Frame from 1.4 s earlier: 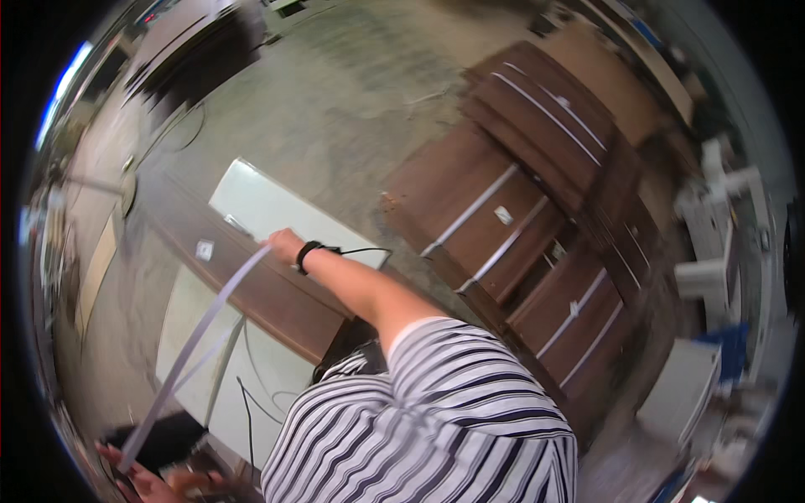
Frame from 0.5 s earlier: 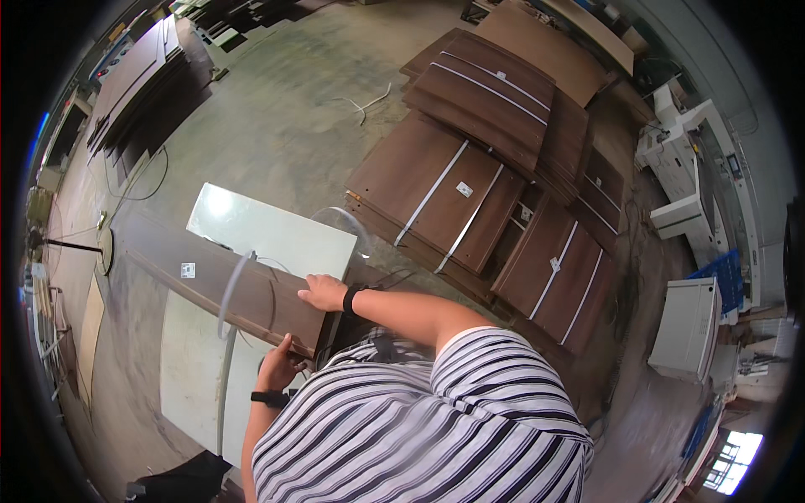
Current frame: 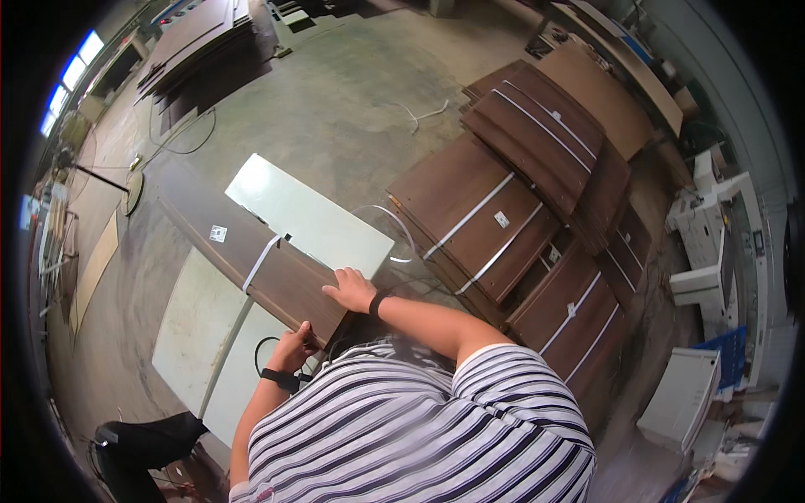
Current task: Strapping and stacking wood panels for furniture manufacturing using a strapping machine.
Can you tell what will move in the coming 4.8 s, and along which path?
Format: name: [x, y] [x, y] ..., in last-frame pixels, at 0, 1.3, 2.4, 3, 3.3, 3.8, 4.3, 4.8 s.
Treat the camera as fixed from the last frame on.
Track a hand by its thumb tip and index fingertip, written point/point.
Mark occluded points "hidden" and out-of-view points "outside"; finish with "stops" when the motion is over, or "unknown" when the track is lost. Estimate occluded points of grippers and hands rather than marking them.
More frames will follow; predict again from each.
long narrow bundle of brown wood panels: [252, 260] [252, 255] [270, 277] stops
white plastic strap: hidden hidden [189, 431] [201, 438] [209, 390] [163, 390] [142, 318] [155, 306]
left hand: [306, 317]/[312, 330] [305, 319]/[310, 331] [268, 342]/[275, 348] [205, 395]/[208, 417] [185, 409]/[189, 406] [212, 366]/[235, 380] [79, 414]/[76, 396] [83, 405]/[80, 391]
right hand: [325, 287]/[338, 272] [327, 286]/[345, 272] [439, 305]/[453, 306] [407, 257]/[415, 261] [376, 264]/[384, 269] [222, 284]/[210, 276] [302, 180]/[308, 183] [302, 216]/[303, 214]

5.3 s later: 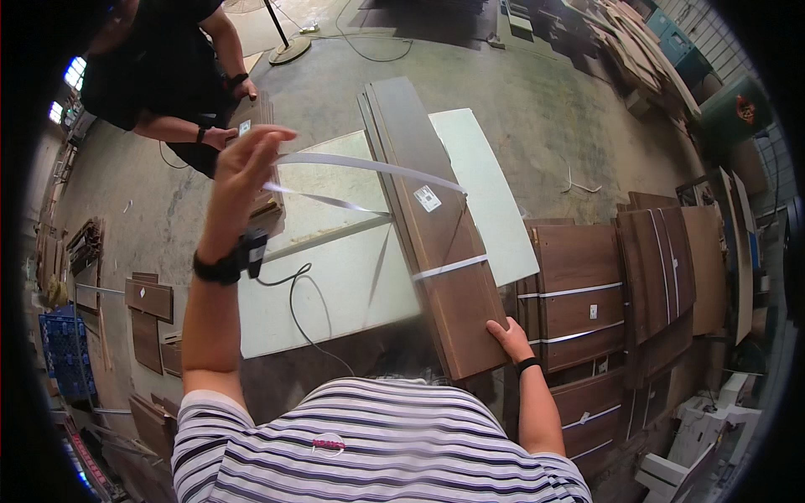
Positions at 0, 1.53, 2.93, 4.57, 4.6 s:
long narrow bundle of brown wood panels: [434, 226] [458, 306] [472, 337] [548, 493] [546, 496]
white plastic strap: [452, 267] [447, 317] [451, 326] outside outside
white plastic strap: [365, 165] [457, 219] [482, 265] [593, 470] [592, 474]
left hand: [273, 139]/[289, 138] [411, 283]/[411, 271] [415, 237]/[419, 246] [551, 466]/[541, 465] [550, 470]/[540, 468]
right hand: [488, 322]/[497, 318] [515, 404]/[504, 397] [515, 432]/[502, 422] outside outside

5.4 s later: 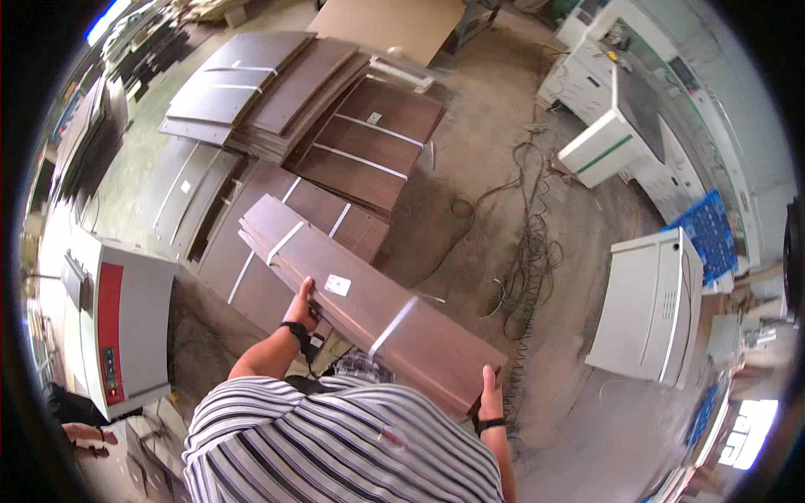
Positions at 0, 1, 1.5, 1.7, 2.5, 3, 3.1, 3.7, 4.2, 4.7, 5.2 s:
long narrow bundle of brown wood panels: [357, 297] [430, 158] [411, 113] [402, 106] [411, 146] [404, 156] [401, 153] [400, 125] stops
white plastic strap: [395, 324] [475, 132] [449, 77] [432, 69] [426, 100] [421, 104] [420, 101] [422, 85] stops
white plastic strap: [287, 240] [360, 186] [365, 147] [360, 140] [385, 195] [376, 204] [376, 200] [385, 152] stops
left hand: [309, 273]/[319, 278] [401, 187]/[413, 190] [408, 133]/[417, 137] [399, 122]/[406, 125] [415, 150]/[423, 171] [417, 153]/[421, 168] [434, 161]/[436, 172] [493, 345]/[486, 339] [495, 449]/[496, 445] outside [186, 455]/[188, 449]
right hand: [491, 363]/[488, 358] [523, 108]/[521, 116] [483, 55]/[483, 66] [461, 48]/[460, 57] [426, 60]/[429, 70] [429, 71]/[428, 66] [431, 72]/[430, 66] [433, 202]/[432, 199] [364, 294]/[368, 290] [308, 360]/[311, 356] [243, 362]/[250, 360]

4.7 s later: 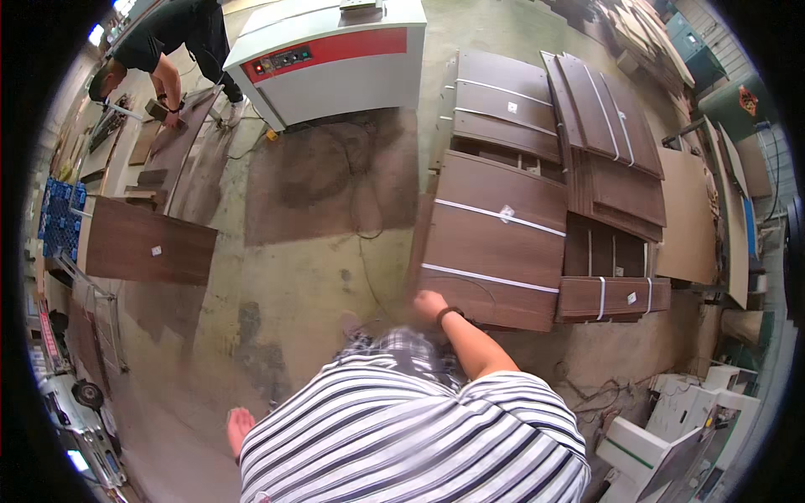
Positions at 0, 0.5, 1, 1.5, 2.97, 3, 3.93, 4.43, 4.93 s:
wide strapped bundle of brown wood panels: [613, 116] [613, 116] [613, 116] [613, 116] [554, 146] [554, 147] [569, 134] [542, 138] [488, 129]
left hand: [232, 414]/[235, 413] [241, 187]/[250, 188] [324, 117]/[327, 121] [390, 79]/[391, 86] [485, 81]/[474, 86] [486, 82]/[475, 87] [530, 67]/[520, 74] [446, 108]/[438, 116] [365, 184]/[365, 189]
right hand: [410, 299]/[411, 299] [387, 235]/[388, 240] [455, 161]/[451, 163] [535, 153]/[531, 153] [509, 193]/[504, 190] [510, 193]/[504, 190] [541, 168]/[535, 167] [501, 242]/[495, 239] [510, 234]/[503, 239]

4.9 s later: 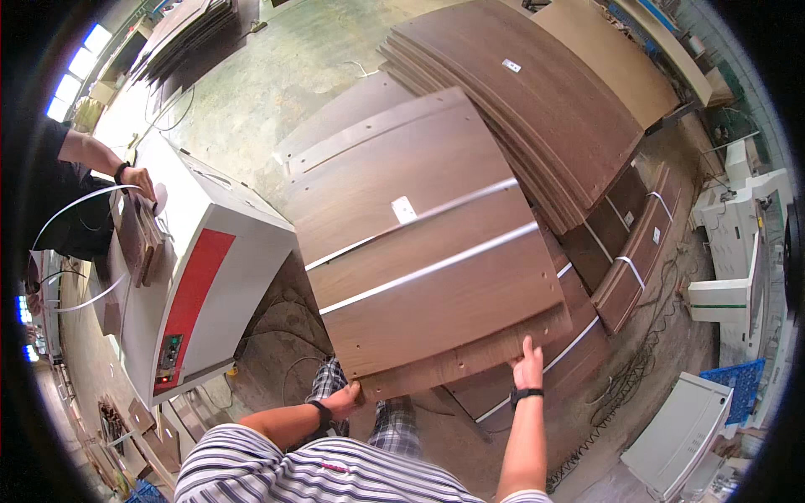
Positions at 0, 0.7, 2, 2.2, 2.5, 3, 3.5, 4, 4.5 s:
wide strapped bundle of brown wood panels: [421, 245] [443, 229] [433, 214] [430, 208] [424, 202] stops
left hand: [365, 388]/[367, 385] [377, 318]/[380, 317] [357, 254]/[368, 265] [354, 251]/[364, 265] [368, 257]/[360, 269] [260, 382]/[266, 382] [254, 358]/[263, 361] [296, 366]/[299, 372] [378, 383]/[378, 387]
right hand: [536, 340]/[531, 341] [500, 301]/[495, 314] [481, 295]/[478, 308] [476, 289]/[474, 302] [480, 293]/[477, 304] [445, 387]/[446, 398] [447, 395]/[446, 402] [456, 429]/[449, 434] [608, 341]/[603, 352]

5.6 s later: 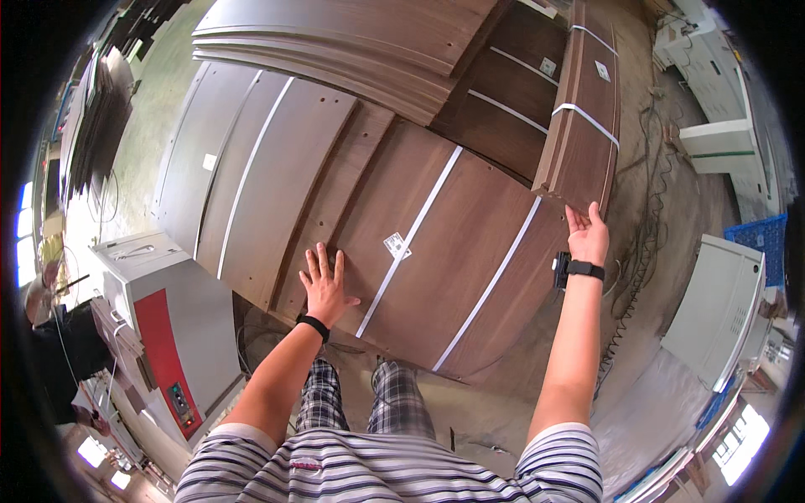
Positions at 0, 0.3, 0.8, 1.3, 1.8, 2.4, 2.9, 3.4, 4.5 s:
long narrow bundle of brown wood panels: [590, 91] [566, 119] [487, 228] [417, 280] [287, 268] [215, 219] [214, 193] stops
white plastic strap: [594, 36] [587, 61] [544, 149] [501, 193] [283, 150] [166, 180] [171, 171] stops
white plastic strap: [589, 119] [553, 165] [440, 296] [364, 350] [294, 372] [234, 260] [259, 227] stops
left hand: [355, 299]/[339, 249] [384, 265]/[369, 244] [398, 331]/[386, 296] [329, 398]/[307, 359] [293, 414]/[277, 389] [259, 308]/[280, 290] [154, 377]/[164, 352] [151, 361]/[156, 352] [149, 376]/[155, 365]
right hand: [595, 202]/[586, 204] [536, 255]/[538, 254] [416, 390]/[411, 390] [492, 255]/[467, 241] [300, 228]/[307, 225] [442, 301]/[439, 308] [437, 389]/[442, 388] [203, 342]/[208, 339] [255, 334]/[262, 334]

